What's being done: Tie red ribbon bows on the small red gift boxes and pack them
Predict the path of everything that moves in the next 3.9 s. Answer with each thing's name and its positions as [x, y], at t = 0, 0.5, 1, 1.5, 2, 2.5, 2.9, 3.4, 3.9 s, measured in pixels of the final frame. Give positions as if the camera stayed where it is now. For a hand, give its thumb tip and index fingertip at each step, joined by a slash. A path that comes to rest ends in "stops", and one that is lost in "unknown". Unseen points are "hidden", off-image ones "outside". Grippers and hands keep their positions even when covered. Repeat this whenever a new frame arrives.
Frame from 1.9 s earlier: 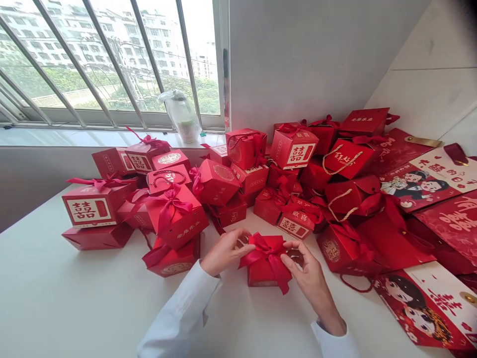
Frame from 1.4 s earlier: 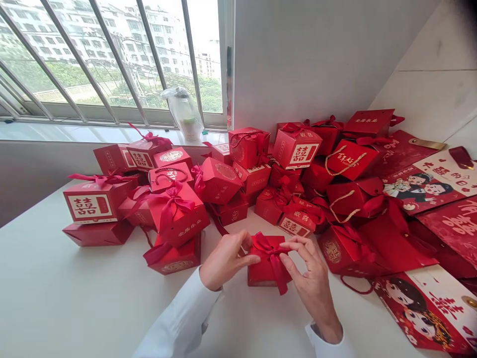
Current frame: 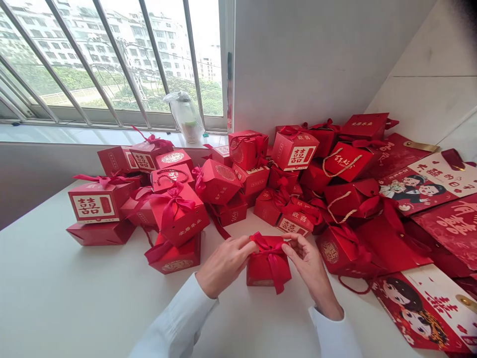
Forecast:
left hand: [246, 252]/[253, 257] [244, 248]/[249, 260] [253, 250]/[253, 253] [251, 254]/[259, 259] [270, 258]/[278, 254] [262, 246]/[266, 234] [264, 239]/[263, 241] [261, 238]/[257, 245] [267, 243]/[262, 234]

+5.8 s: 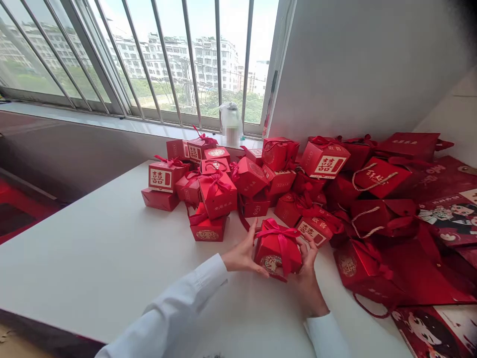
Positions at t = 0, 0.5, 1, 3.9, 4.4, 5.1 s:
red gift box with gold emblem and ribbon bow: [278, 251] [277, 253] [275, 263] hidden hidden hidden
left hand: [272, 283]/[257, 214] [264, 286]/[262, 217] [274, 292]/[284, 232] unknown
right hand: [277, 266]/[304, 233] [274, 275]/[288, 237] unknown

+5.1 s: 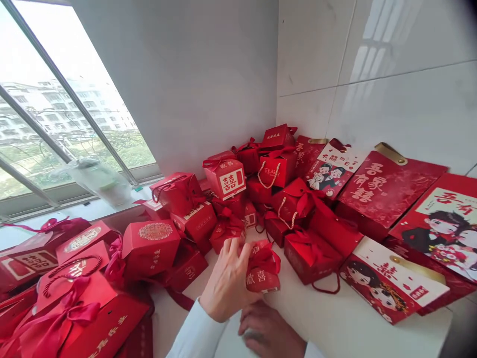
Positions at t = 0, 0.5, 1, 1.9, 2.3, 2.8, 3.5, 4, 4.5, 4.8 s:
red gift box with gold characters, cream label and bow: [262, 268] [240, 308] [234, 311] [238, 311] [238, 310] [240, 311] [238, 309] [238, 311] stops
left hand: [262, 292]/[259, 248] [234, 330]/[230, 293] [212, 287]/[206, 310] [216, 279]/[214, 300] [223, 294]/[222, 298] [223, 286]/[220, 304] [218, 281]/[217, 301] [218, 284]/[214, 302] [217, 282]/[215, 298] [217, 280]/[218, 291]
right hand: [249, 346]/[238, 340] [256, 304]/[258, 280] [249, 326]/[251, 331] [253, 291]/[257, 299] [253, 319]/[253, 302] [257, 305]/[258, 297] [251, 316]/[252, 304] [252, 316]/[254, 299] stops

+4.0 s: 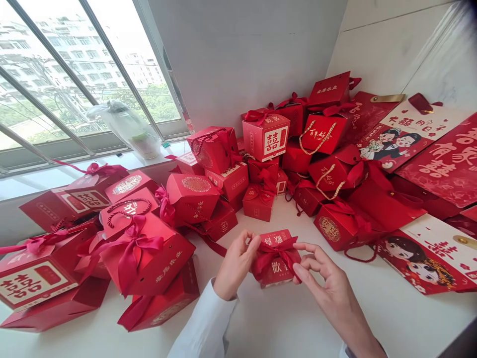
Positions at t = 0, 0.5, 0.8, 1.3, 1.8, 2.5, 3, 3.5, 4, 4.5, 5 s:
left hand: [261, 234]/[255, 248] [258, 232]/[255, 245] [257, 231]/[256, 241] [269, 257]/[263, 248] [273, 263]/[269, 259] [271, 267]/[262, 265] [275, 268]/[265, 268] [260, 252]/[254, 258] [260, 234]/[254, 245] [255, 228]/[252, 227] [262, 222]/[259, 220]
right hand: [297, 263]/[294, 250] [296, 264]/[293, 248] [295, 263]/[293, 247] [302, 258]/[299, 247] [312, 257]/[306, 250] [295, 234]/[299, 245] [305, 234]/[304, 240] [296, 260]/[298, 265] [291, 264]/[301, 281] [289, 268]/[307, 296] [286, 273]/[298, 292]

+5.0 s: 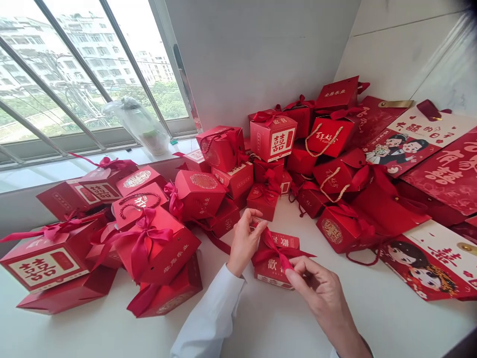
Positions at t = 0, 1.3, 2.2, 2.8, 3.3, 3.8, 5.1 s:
red gift box with gold characters, cream label and bow: [277, 260] [275, 258] [276, 259] [276, 261] [279, 264] [284, 267] [288, 276]
left hand: [266, 220]/[263, 218] [269, 218]/[267, 216] [269, 220]/[269, 218] [269, 222]/[269, 220] [283, 249]/[278, 253] [282, 259]/[288, 261] [280, 299]/[301, 248]
right hand: [288, 269]/[299, 288] [282, 277]/[286, 266] [291, 292]/[287, 287] [297, 297]/[282, 294] [297, 296]/[289, 288] [302, 310]/[292, 306] unknown

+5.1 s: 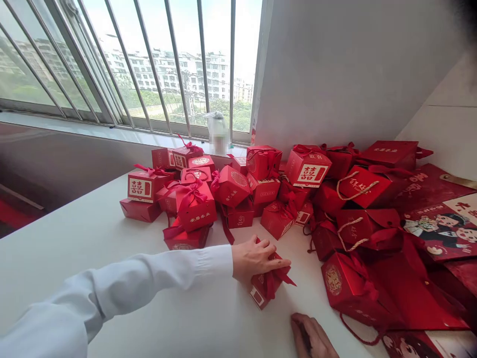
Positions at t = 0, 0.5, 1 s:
red gift box with gold characters, cream label and bow: [268, 277] [235, 308] [230, 312]
left hand: [253, 291]/[290, 264] [218, 348]/[255, 275] outside/[245, 266]

